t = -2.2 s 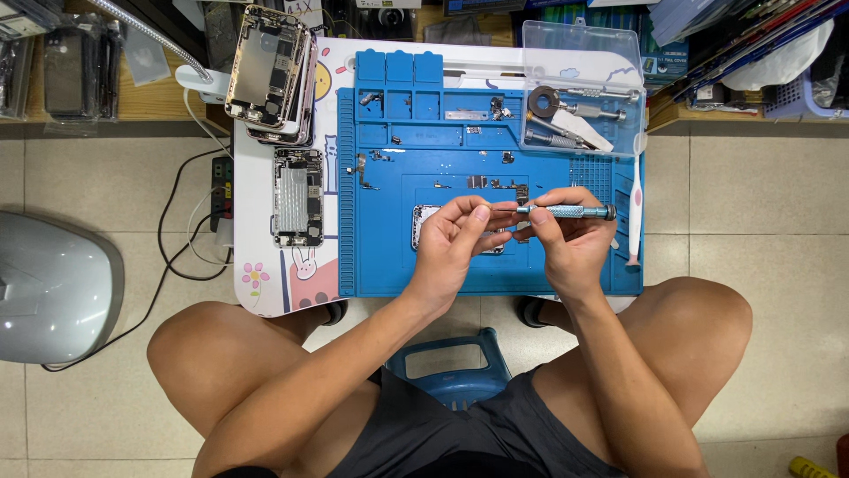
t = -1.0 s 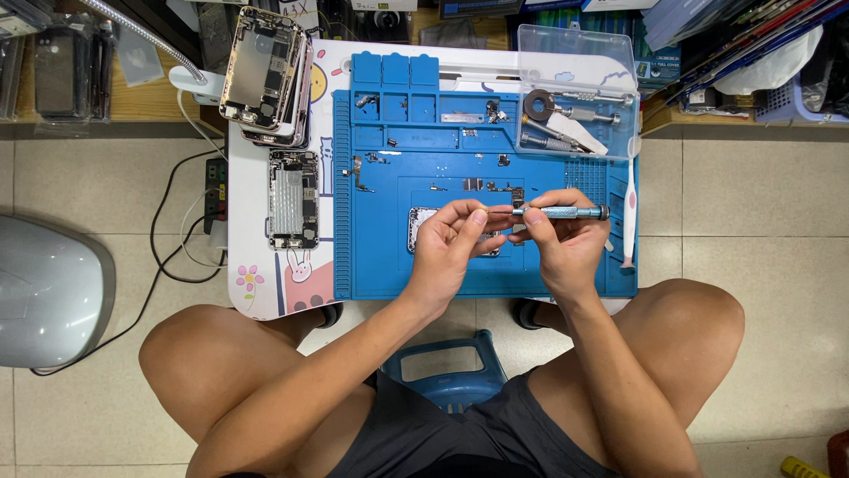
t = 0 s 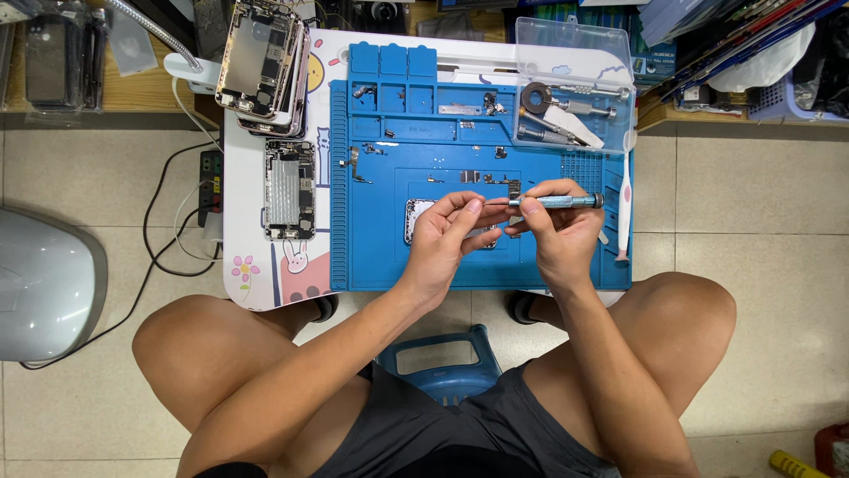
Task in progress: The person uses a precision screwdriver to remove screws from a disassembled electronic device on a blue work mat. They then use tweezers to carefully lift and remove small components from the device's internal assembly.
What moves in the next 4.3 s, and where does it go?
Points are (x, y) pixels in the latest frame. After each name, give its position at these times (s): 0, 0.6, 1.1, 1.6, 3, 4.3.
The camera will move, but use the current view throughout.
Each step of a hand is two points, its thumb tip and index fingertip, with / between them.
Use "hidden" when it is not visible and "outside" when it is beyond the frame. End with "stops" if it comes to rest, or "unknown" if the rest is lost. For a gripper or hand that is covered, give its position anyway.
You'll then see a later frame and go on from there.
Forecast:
blue precision screwdriver: (554, 202) (558, 201) (518, 212) (512, 211) (508, 214) (501, 215)
left hand: (478, 202)/(486, 201) (457, 214)/(459, 212) (457, 223)/(468, 215) stops
right hand: (523, 199)/(529, 196) (527, 193)/(530, 195) (497, 211)/(500, 211) (489, 207)/(493, 211) (485, 210)/(488, 213) (482, 214)/(484, 214)

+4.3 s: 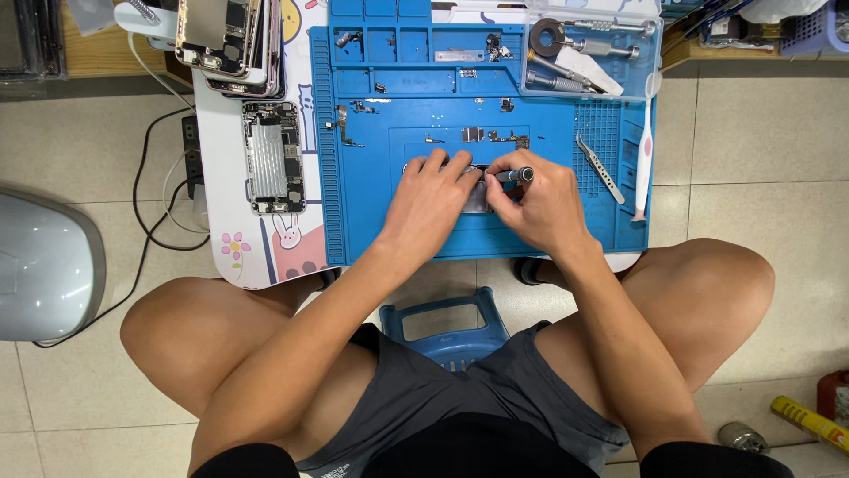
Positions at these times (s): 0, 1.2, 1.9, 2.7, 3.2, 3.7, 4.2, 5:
blue precision screwdriver: (509, 175) (506, 169) (490, 172) hidden hidden hidden hidden hidden
right hand: (488, 174)/(490, 175) (490, 165)/(503, 154) (498, 171)/(501, 168) (495, 172)/(498, 165) (495, 171)/(497, 170) (490, 169)/(500, 172) (491, 168)/(493, 161) (488, 168)/(498, 165)

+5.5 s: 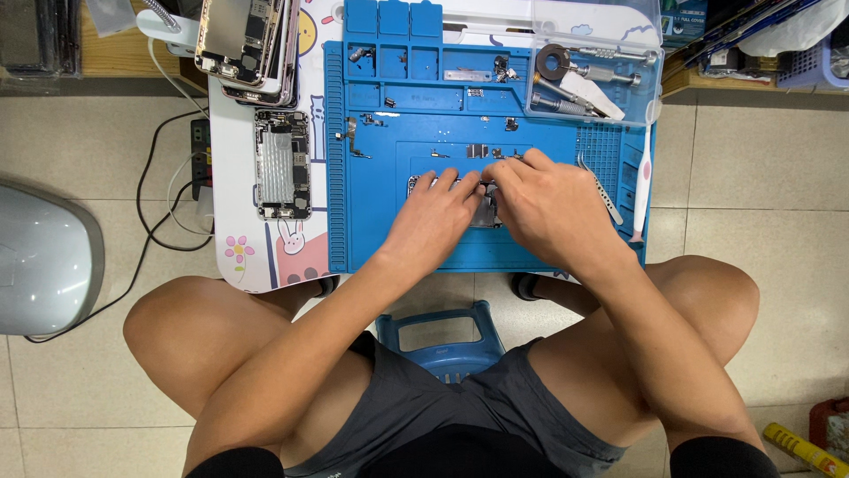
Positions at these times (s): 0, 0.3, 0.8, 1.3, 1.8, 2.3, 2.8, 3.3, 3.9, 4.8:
right hand: (498, 186)/(505, 188) (494, 188)/(504, 186) (492, 183)/(497, 181) (490, 187)/(497, 181) (495, 181)/(504, 186) (494, 184)/(503, 190) (493, 183)/(500, 191) (498, 182)/(502, 186) (498, 189)/(499, 181) (562, 170)/(565, 164)

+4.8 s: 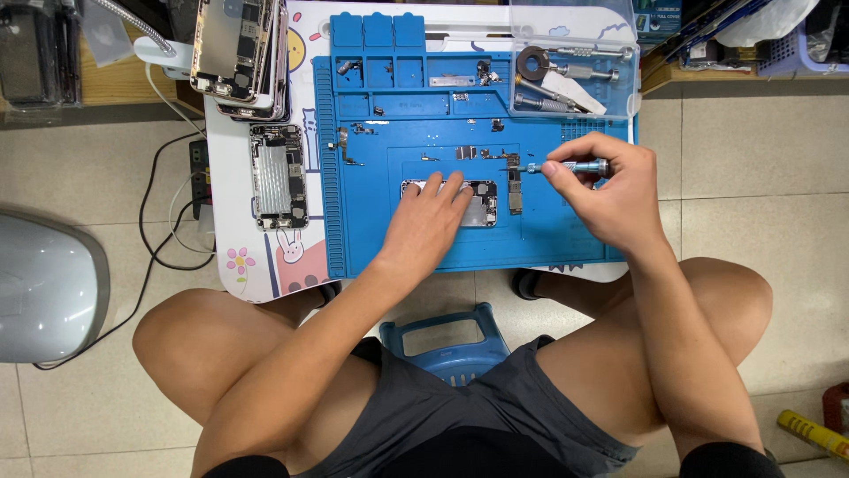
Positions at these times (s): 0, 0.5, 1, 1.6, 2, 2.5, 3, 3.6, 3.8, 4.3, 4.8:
blue precision screwdriver: (570, 167) (640, 187) (597, 194) (586, 195) (579, 212) (546, 220) (537, 215) (530, 195) (521, 188) (556, 170) (593, 167)
left hand: (444, 214)/(466, 194) (445, 212)/(471, 186) (448, 214)/(471, 189) (450, 215)/(472, 188) (450, 216)/(475, 186) (450, 213)/(478, 189) (456, 214)/(474, 182) (494, 184)/(498, 183) (484, 182)/(490, 182) (494, 180)/(497, 177) (482, 168)/(492, 169)
right hand: (544, 162)/(547, 156) (637, 173)/(631, 184) (588, 180)/(563, 181) (564, 185)/(555, 197) (554, 191)/(555, 189) (528, 215)/(534, 217) (525, 219)/(527, 211) (497, 182)/(513, 189) (492, 180)/(502, 180) (500, 175)/(541, 160) (572, 140)/(558, 137)

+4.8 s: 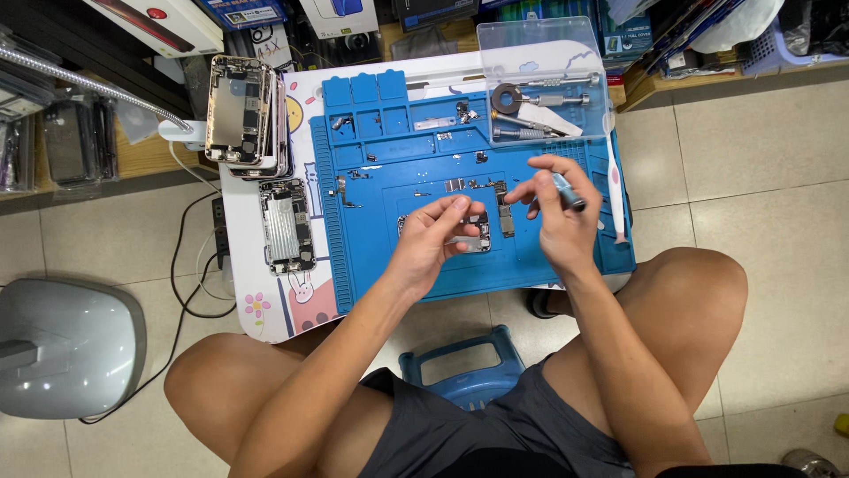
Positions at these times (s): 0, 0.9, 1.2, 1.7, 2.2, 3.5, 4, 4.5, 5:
blue precision screwdriver: (564, 190) (543, 213) (546, 214) (545, 211) (546, 205) (549, 200) (509, 197) (498, 203) (490, 208)
left hand: (465, 201)/(476, 200) (469, 206)/(486, 202) (474, 207)/(491, 206) (475, 209)/(490, 205) (467, 205)/(488, 199) (467, 213)/(472, 205) (468, 258)/(462, 220) stops
right hand: (540, 168)/(529, 166) (510, 204)/(514, 204) (511, 207)/(515, 206) (509, 203)/(513, 202) (514, 199)/(517, 198) (516, 191)/(517, 193) (483, 194)/(483, 194) (477, 204)/(480, 204) (467, 207)/(471, 208)

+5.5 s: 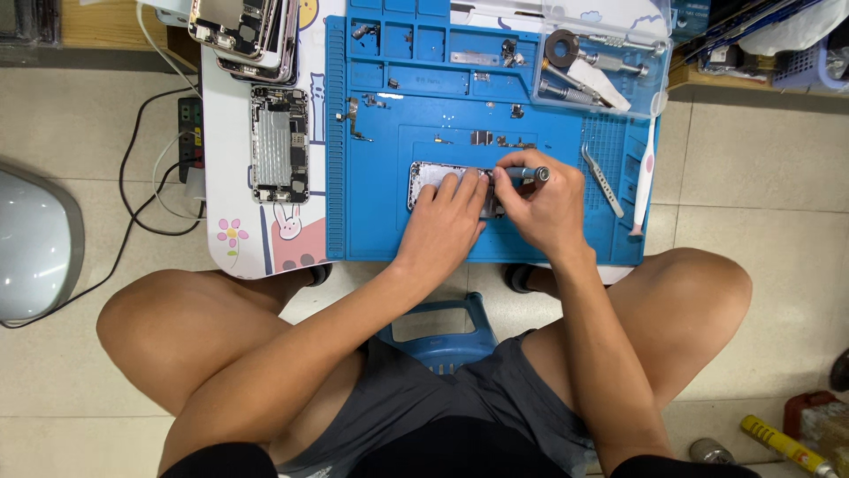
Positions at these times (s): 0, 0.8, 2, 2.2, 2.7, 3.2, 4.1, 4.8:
blue precision screwdriver: (523, 174) (515, 160) (496, 169) hidden hidden hidden hidden hidden
right hand: (495, 166)/(499, 168) (496, 164)/(516, 132) (501, 161)/(508, 164) (498, 157)/(510, 161) (500, 157)/(506, 160) (497, 160)/(503, 151) (502, 165)/(510, 163) (503, 155)/(504, 151)

